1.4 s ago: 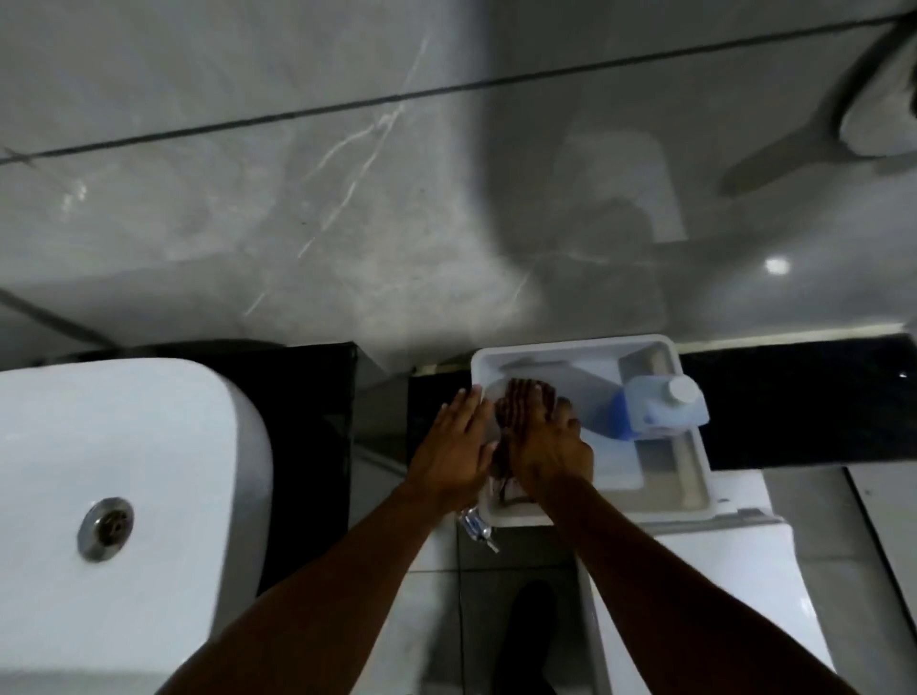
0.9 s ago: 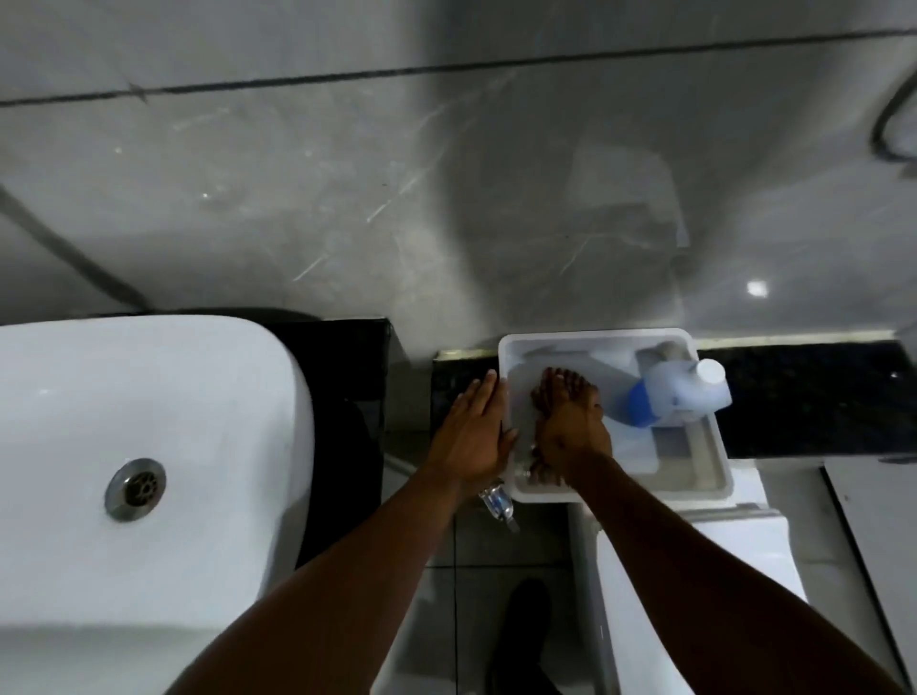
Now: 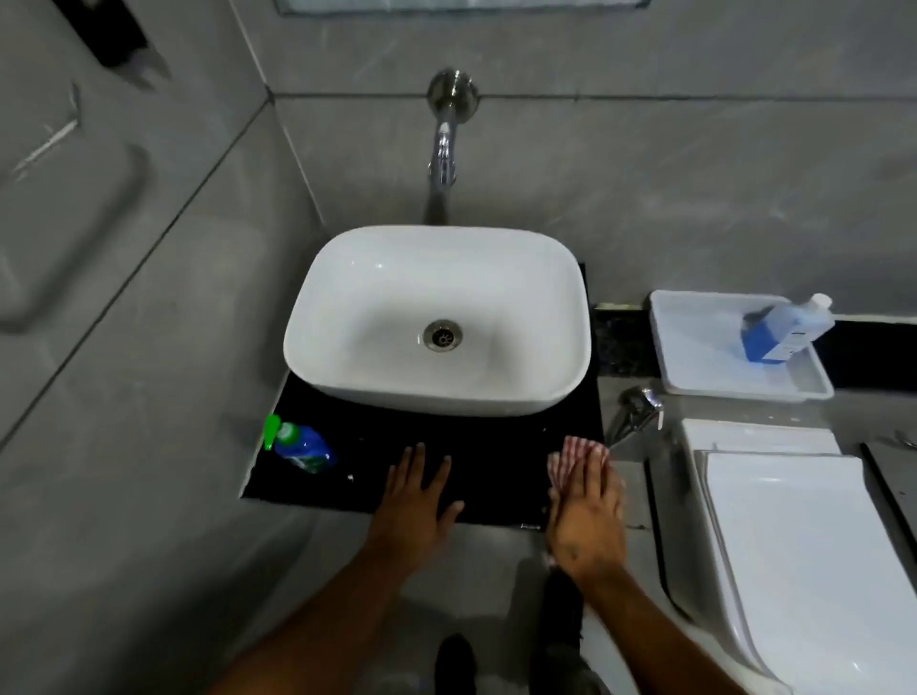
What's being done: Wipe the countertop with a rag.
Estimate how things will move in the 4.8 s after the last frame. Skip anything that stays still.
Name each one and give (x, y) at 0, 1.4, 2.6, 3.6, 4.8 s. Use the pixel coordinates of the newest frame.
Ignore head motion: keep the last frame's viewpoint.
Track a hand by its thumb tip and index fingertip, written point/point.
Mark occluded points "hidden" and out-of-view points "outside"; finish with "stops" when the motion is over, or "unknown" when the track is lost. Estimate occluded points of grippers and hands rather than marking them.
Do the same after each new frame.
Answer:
red and white checked rag: (576, 463) (416, 435) (308, 437) (425, 443) (707, 348)
blue soap bottle with green pump: (301, 446) (301, 446) (223, 557) (301, 441) (301, 441)
left hand: (458, 497)/(444, 451) (348, 473)/(257, 453) (263, 558)/(205, 522) (354, 496)/(313, 473) (602, 467)/(587, 430)
right hand: (558, 488)/(588, 452) (411, 473)/(412, 429) (325, 464)/(305, 436) (421, 472)/(417, 432) (711, 358)/(713, 341)

